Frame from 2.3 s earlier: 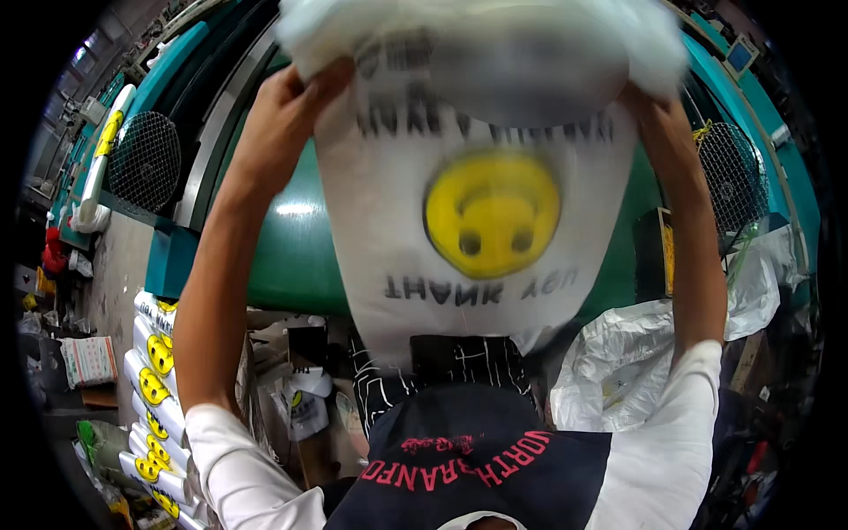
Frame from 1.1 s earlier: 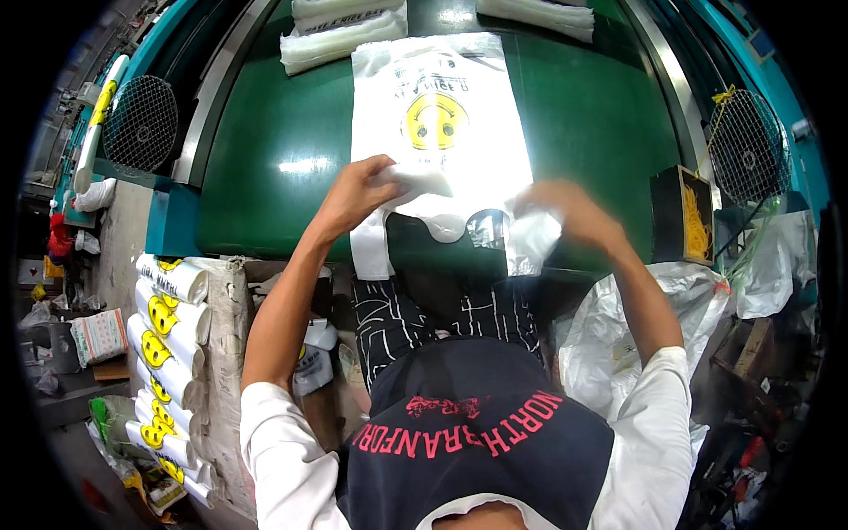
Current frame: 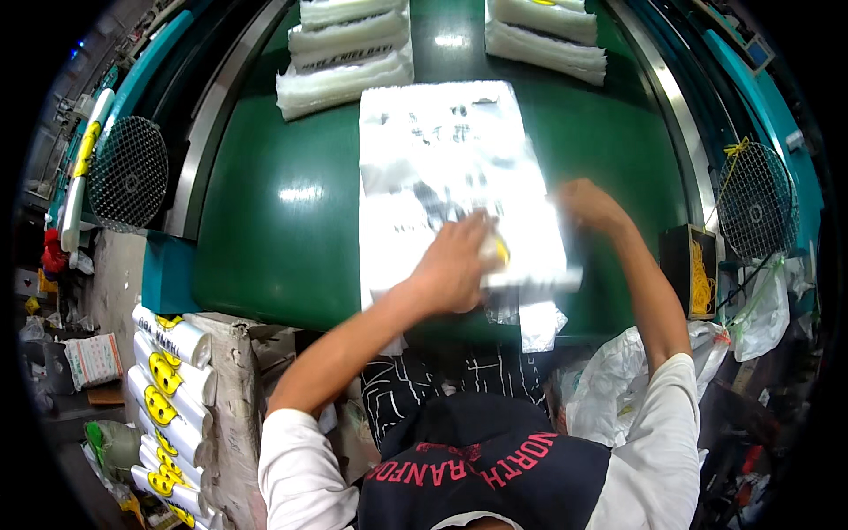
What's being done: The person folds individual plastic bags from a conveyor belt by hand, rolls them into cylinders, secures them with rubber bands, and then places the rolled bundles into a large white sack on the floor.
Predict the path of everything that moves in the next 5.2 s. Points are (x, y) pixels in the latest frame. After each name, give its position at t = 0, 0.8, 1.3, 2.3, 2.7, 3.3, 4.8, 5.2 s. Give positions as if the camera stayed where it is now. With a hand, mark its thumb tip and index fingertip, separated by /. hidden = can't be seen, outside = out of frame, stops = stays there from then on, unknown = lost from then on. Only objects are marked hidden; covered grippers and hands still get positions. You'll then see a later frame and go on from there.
smiley-print plastic bag bundle: (477, 228) (465, 261) (466, 247) (600, 274) (395, 363) (175, 380) (170, 375) (170, 375)
smiley-print plastic bag bundle: hidden (440, 176) (440, 176) (440, 176) (440, 176) (440, 176) (448, 208) (447, 203)
left hand: (482, 288)/(501, 251) (446, 324)/(455, 285) (452, 250)/(431, 213) (586, 328)/(568, 308) (372, 378)/(361, 363) (157, 370)/(141, 364) (450, 293)/(459, 257) (445, 283)/(455, 251)
right hand: (545, 200)/(553, 207) (505, 312)/(499, 265) (571, 202)/(582, 202) (617, 299)/(611, 282) (572, 354)/(505, 327) (475, 276)/(471, 254) (520, 284)/(511, 252) (560, 256)/(556, 234)

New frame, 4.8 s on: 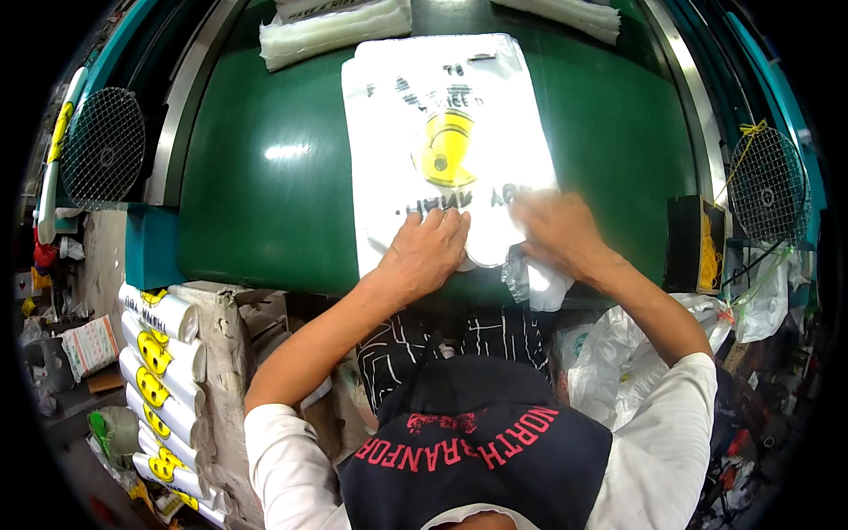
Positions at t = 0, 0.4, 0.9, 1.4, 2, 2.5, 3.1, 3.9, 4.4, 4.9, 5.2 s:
smiley-print plastic bag bundle: (448, 159) (447, 154) (447, 146) (438, 134) (467, 188) (458, 214) (457, 202) (525, 237) (614, 228) (320, 343) (175, 383)
left hand: (451, 249)/(461, 210) (446, 237)/(457, 203) (418, 155)/(400, 188) (425, 189)/(430, 172) (498, 282)/(501, 218) (441, 256)/(433, 224) (428, 190)/(419, 165) (509, 251)/(491, 239) (585, 287)/(576, 267) (311, 349)/(309, 338) (153, 353)/(140, 357)
right hand: (526, 241)/(517, 206) (568, 214)/(563, 191) (554, 165)/(556, 145) (473, 188)/(467, 158) (524, 122)/(523, 121) (532, 232)/(537, 203) (500, 165)/(520, 170) (710, 225)/(712, 221) (624, 269)/(620, 245) (508, 376)/(472, 323) (489, 241)/(478, 215)

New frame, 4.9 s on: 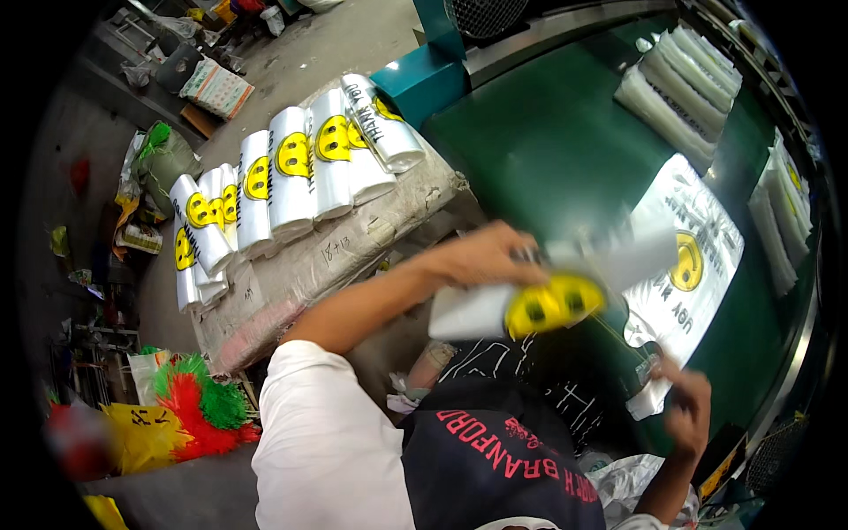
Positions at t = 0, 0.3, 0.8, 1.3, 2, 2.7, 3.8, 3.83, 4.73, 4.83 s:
smiley-print plastic bag bundle: (554, 289) (334, 167) (380, 140) (380, 140) (380, 140) (380, 140) (380, 140) (380, 140) hidden hidden
smiley-print plastic bag bundle: (682, 265) (682, 265) (668, 284) (690, 271) (678, 291) (680, 280) (646, 316) (647, 320) (656, 301) (650, 297)
left hand: (543, 285)/(533, 275) (340, 129)/(322, 117) (556, 279)/(609, 274) (668, 241)/(688, 239) (593, 284)/(608, 286) (628, 339)/(674, 317) (637, 331)/(650, 298) (635, 335)/(648, 302) (657, 305)/(670, 270) (658, 305)/(656, 274)
right hand: (663, 419)/(656, 374) (652, 345)/(667, 324) (637, 420)/(677, 371) (681, 366)/(692, 347) (667, 408)/(673, 383) (684, 333)/(665, 325) (693, 359)/(701, 348) (690, 362)/(698, 351) (728, 364)/(728, 371) (744, 428)/(745, 427)

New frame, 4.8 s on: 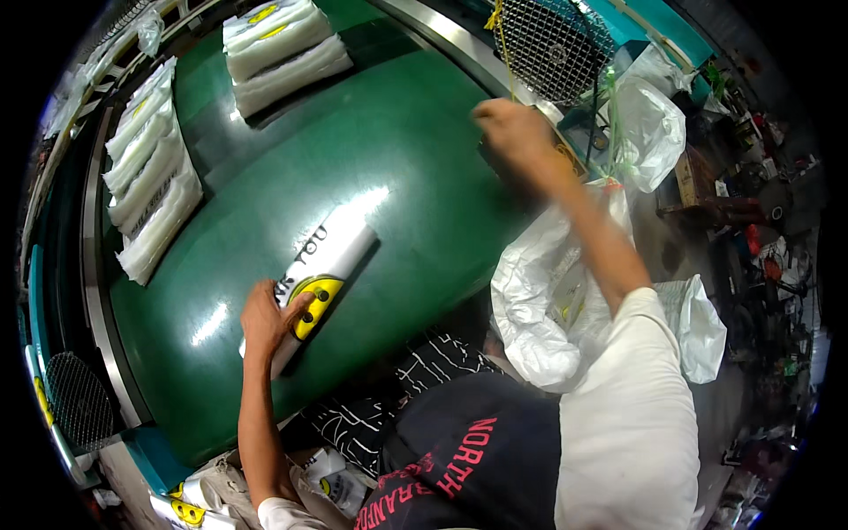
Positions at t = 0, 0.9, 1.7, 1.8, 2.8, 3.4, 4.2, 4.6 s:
smiley-print plastic bag bundle: (311, 291) (370, 245) outside outside hidden hidden hidden hidden
smiley-print plastic bag bundle: hidden hidden hidden hidden (280, 266) (302, 280) (336, 291) (301, 271)
left hand: (310, 298)/(284, 292) (380, 292)/(366, 270) outside outside (274, 375)/(231, 344) (298, 405)/(259, 357) (300, 390)/(274, 356) (264, 357)/(236, 318)
right hand: (477, 133)/(478, 129) (432, 258)/(425, 249) (271, 350)/(243, 334) (241, 303)/(208, 285) (341, 316)/(342, 311) (413, 308)/(384, 252) (399, 302)/(389, 286) (367, 219)/(370, 217)

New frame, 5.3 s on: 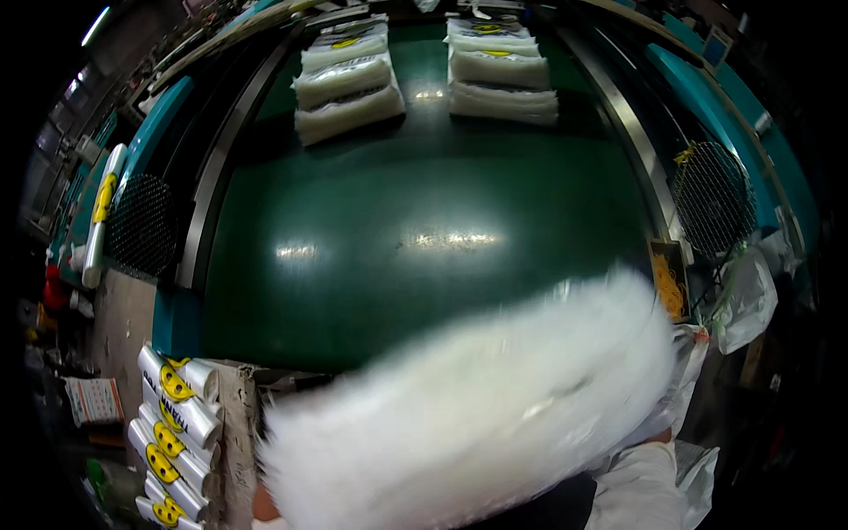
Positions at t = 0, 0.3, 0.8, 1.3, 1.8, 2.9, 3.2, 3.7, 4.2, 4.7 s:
smiley-print plastic bag bundle: (470, 404) (426, 223) (416, 231) (428, 252) (417, 243) (453, 264) (436, 282) (439, 299) (435, 288) (423, 319)
left hand: (246, 231)/(262, 203) (322, 224)/(339, 216) (362, 299)/(344, 264) (394, 342)/(384, 308) (439, 314)/(432, 277) (456, 315)/(466, 275) (440, 312)/(437, 273) (406, 346)/(404, 310) (416, 284)/(408, 253) (421, 330)/(393, 307)
right hand: (565, 284)/(556, 227) (526, 232)/(517, 205) (481, 295)/(499, 250) (512, 303)/(527, 263) (484, 296)/(465, 275) (499, 221)/(513, 229) (497, 238)/(492, 228) (491, 324)/(480, 295) (462, 256)/(477, 257) (663, 266)/(667, 261)

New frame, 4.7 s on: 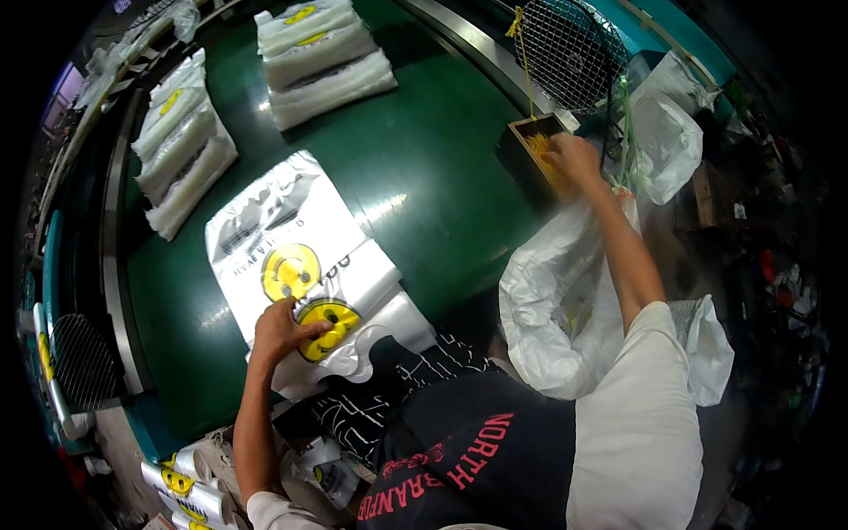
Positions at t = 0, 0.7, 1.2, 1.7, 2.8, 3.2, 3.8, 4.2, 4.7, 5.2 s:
smiley-print plastic bag bundle: (331, 315) (399, 244) (335, 416) (195, 490) (188, 485) stops
smiley-print plastic bag bundle: (285, 252) (285, 252) (285, 252) (345, 264) (290, 247) (298, 258) (291, 240) (340, 265) (339, 283) (344, 292)
flat stack of smiley-print plastic bags: hidden hidden hidden hidden (423, 299) (278, 226) stops
left hand: (327, 328)/(296, 319) (394, 311)/(393, 289) (320, 435)/(307, 428) (200, 493)/(177, 495) (282, 344)/(264, 320) (301, 324)/(303, 315) (302, 289)/(288, 262) (375, 317)/(363, 271) (366, 341)/(348, 307) (311, 297)/(296, 277)
right hand: (551, 148)/(554, 141) (462, 229)/(458, 217) (405, 430)/(370, 430) (345, 207)/(356, 159) (379, 266)/(368, 218) (387, 269)/(391, 262) (329, 229)/(344, 220) (350, 187)/(365, 188) (389, 243)/(373, 224) (336, 240)/(357, 231)

